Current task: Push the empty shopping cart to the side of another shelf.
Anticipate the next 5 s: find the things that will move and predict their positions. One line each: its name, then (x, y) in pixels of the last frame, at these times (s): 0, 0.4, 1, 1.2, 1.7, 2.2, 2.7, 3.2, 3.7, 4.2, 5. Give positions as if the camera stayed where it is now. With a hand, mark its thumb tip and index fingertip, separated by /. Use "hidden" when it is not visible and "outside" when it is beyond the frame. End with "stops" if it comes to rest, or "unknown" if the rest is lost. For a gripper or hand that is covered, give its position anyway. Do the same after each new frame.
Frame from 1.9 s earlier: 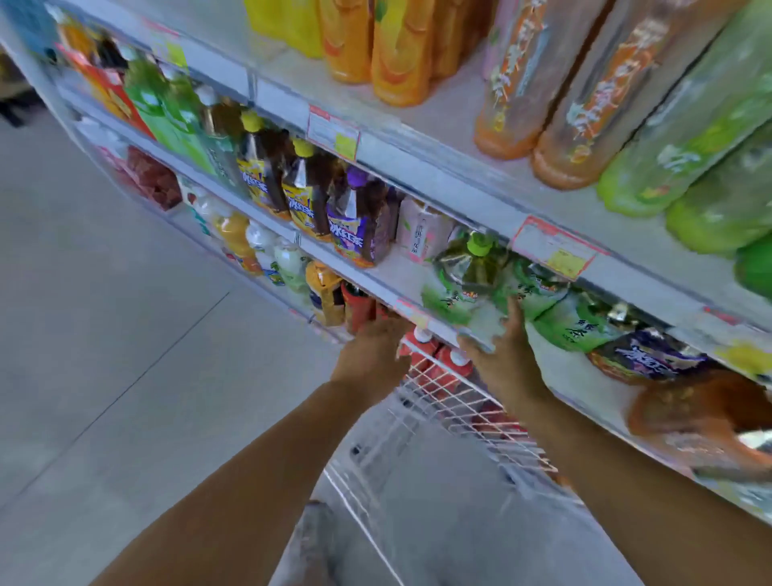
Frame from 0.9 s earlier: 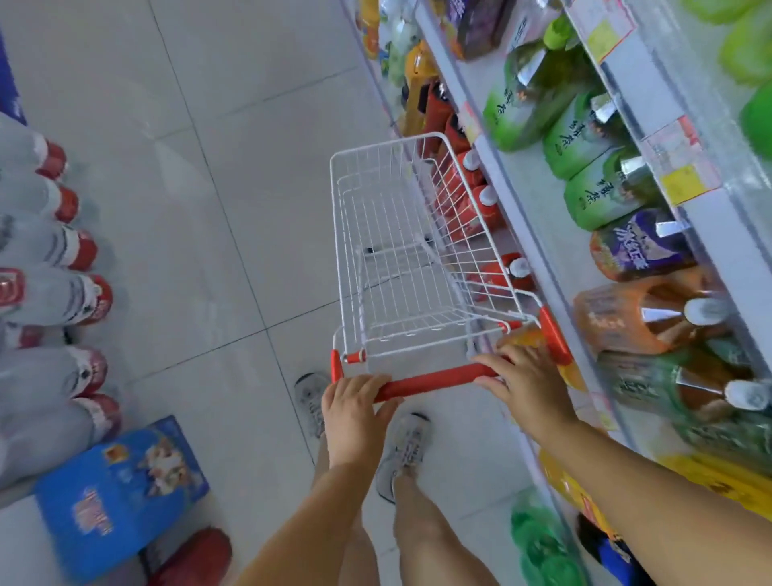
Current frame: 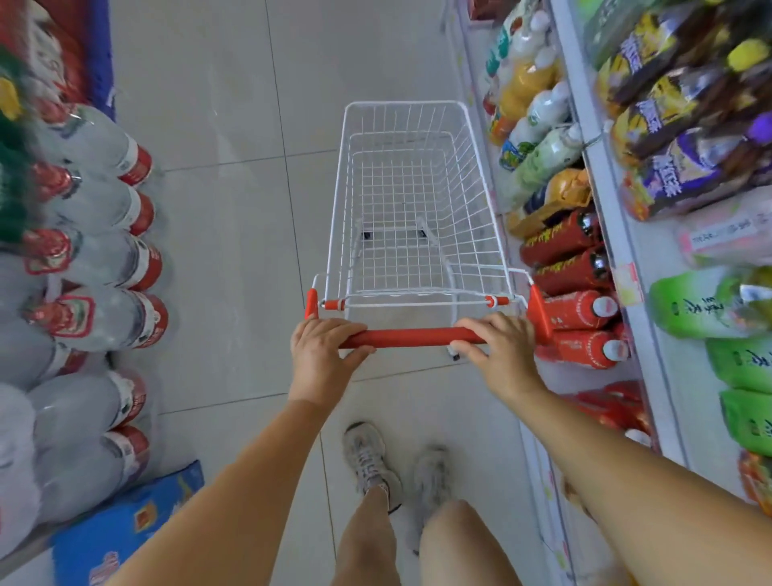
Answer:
empty white shopping cart with red handle: (413, 224) (346, 88) outside outside outside outside outside outside outside stops
left hand: (370, 345)/(361, 329) (303, 183)/(294, 168) outside outside outside outside outside outside outside outside outside
right hand: (454, 338)/(460, 328) (380, 160)/(388, 163) outside outside outside outside outside outside outside outside outside

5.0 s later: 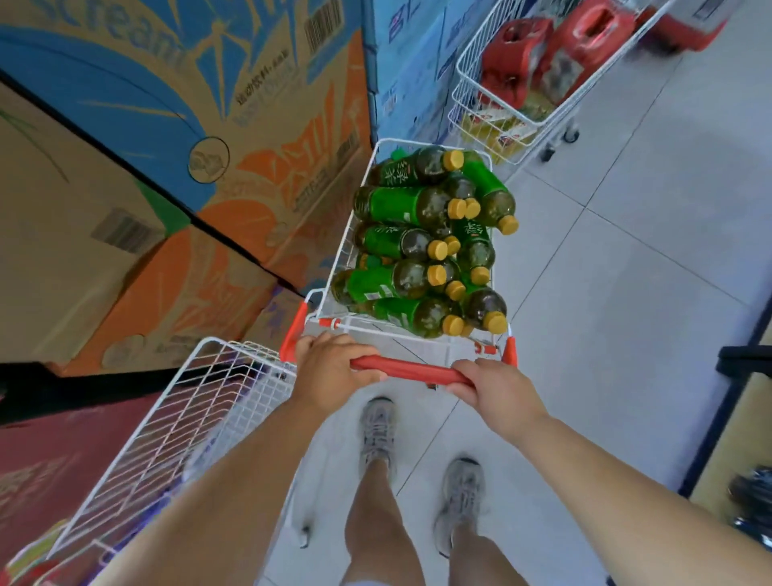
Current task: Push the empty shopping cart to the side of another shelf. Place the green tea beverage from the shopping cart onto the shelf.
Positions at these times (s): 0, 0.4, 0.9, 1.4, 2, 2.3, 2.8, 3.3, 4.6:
red-handled shopping cart loaded with green tea: (416, 254) (447, 281) (489, 354) (510, 504) outside outside outside outside outside
green tea bottle with yellow cap: (386, 282) (439, 328) (466, 439) outside outside outside outside outside outside
green tea bottle with yellow cap: (408, 205) (451, 246) (489, 354) (524, 576) outside outside outside outside outside
dark green tea bottle with yellow cap: (410, 169) (454, 215) (496, 326) (537, 555) outside outside outside outside outside
dark green tea bottle with yellow cap: (398, 242) (443, 285) (475, 393) outside outside outside outside outside outside
green tea bottle with yellow cap: (486, 193) (533, 230) (575, 354) outside outside outside outside outside outside
left hand: (388, 373)/(380, 353) (450, 422)/(438, 397) (448, 557)/(439, 526) outside outside outside outside outside outside
right hand: (445, 381)/(452, 372) (514, 435)/(512, 416) (542, 573)/(545, 540) outside outside outside outside outside outside

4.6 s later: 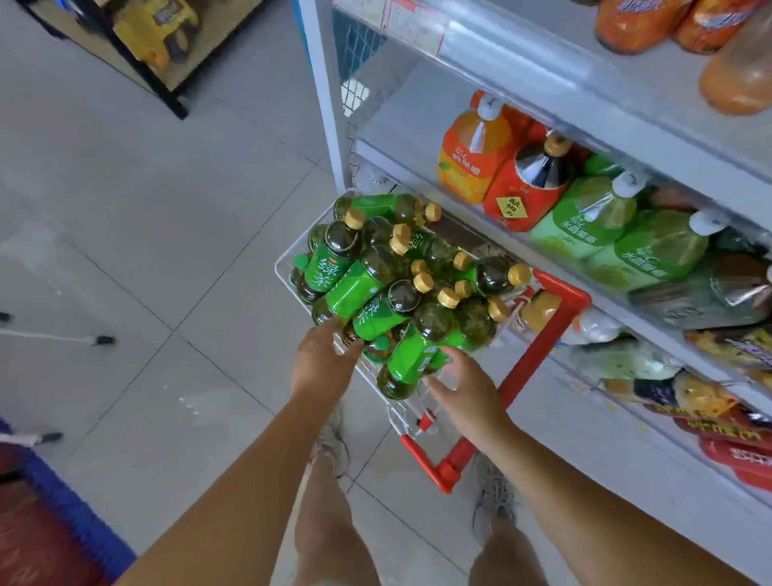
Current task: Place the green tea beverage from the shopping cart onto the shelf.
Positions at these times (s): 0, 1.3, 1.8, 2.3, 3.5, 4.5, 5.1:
green tea bottle with yellow cap: (417, 347) (411, 195) outside outside outside hidden outside
green tea bottle with yellow cap: (359, 280) (332, 125) outside outside outside outside outside
left hand: (362, 339)/(340, 317) (342, 184)/(327, 158) outside outside outside outside outside
right hand: (424, 377)/(438, 347) (378, 209)/(426, 183) outside outside outside outside outside

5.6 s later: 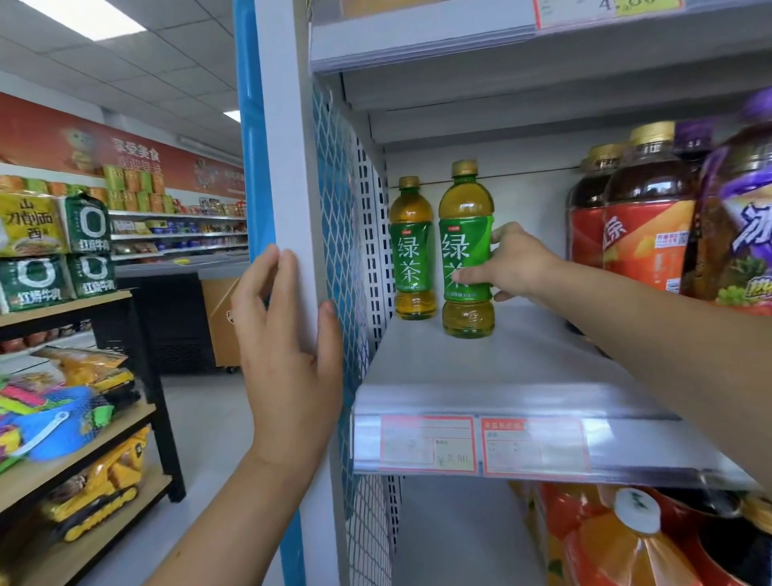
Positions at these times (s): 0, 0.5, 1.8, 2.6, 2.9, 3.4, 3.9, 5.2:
green tea bottle with yellow cap: hidden hidden outside hidden hidden (560, 266) (550, 255) (511, 248)
dark green tea bottle with yellow cap: hidden hidden outside outside (399, 561) (396, 410) (419, 420) (397, 416)
left hand: (317, 303)/(278, 255) (318, 306)/(281, 257) outside outside (437, 501)/(414, 391) (432, 342)/(414, 298) (461, 357)/(443, 311) (444, 330)/(417, 304)
right hand: (448, 276)/(483, 243) (446, 267)/(467, 252) outside outside outside/(750, 331) (489, 196)/(528, 163) (504, 306)/(536, 254) (506, 278)/(532, 255)

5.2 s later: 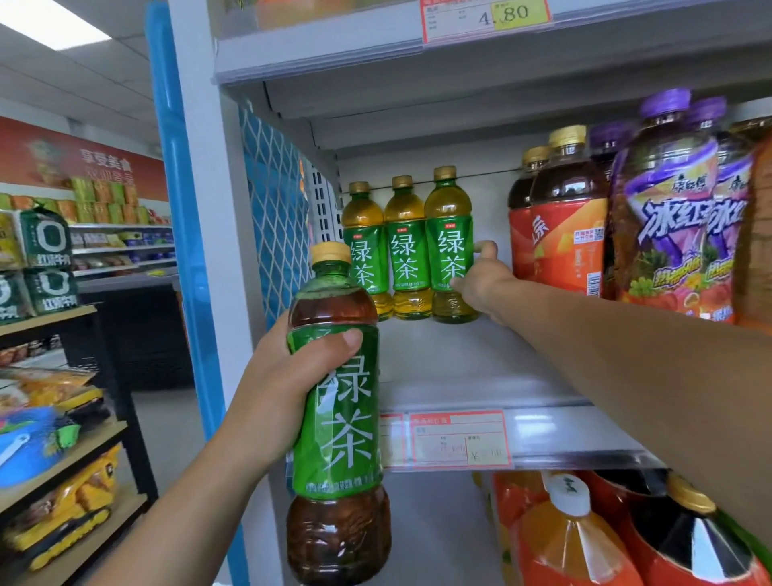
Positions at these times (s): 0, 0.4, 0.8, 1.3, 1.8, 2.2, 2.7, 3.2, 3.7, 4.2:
dark green tea bottle with yellow cap: (335, 417) (349, 375) (366, 325) (391, 250) (378, 264) (364, 259) (359, 259) (346, 226) stops

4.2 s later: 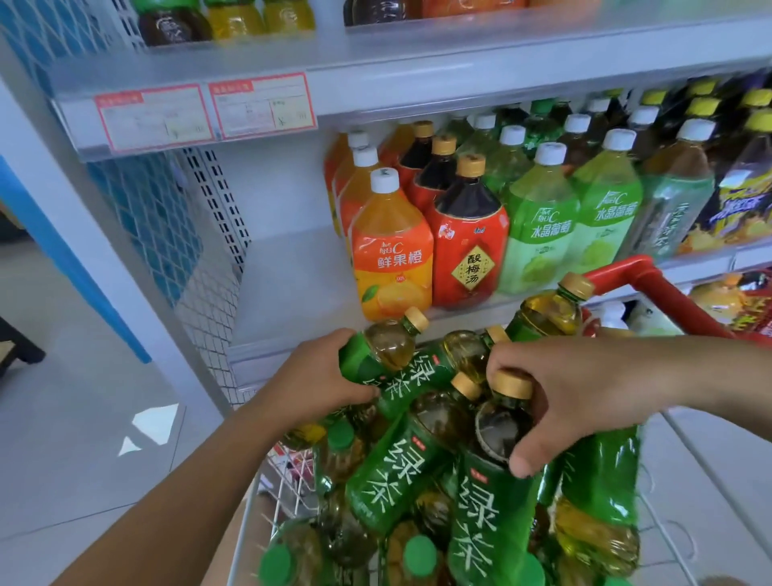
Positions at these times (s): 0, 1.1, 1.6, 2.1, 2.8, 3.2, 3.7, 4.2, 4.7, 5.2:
dark green tea bottle with yellow cap: (492, 495) outside outside outside outside stops
green tea bottle with yellow cap: (359, 362) outside (84, 38) (89, 49) (82, 17) outside outside outside outside outside
left hand: (382, 392)/(371, 345) outside outside outside/(118, 1) outside outside (189, 94)/(167, 45) (186, 97)/(163, 41) (187, 99)/(166, 43) (198, 102)/(166, 47)
right hand: (505, 470)/(492, 396) outside outside outside outside outside outside outside outside outside

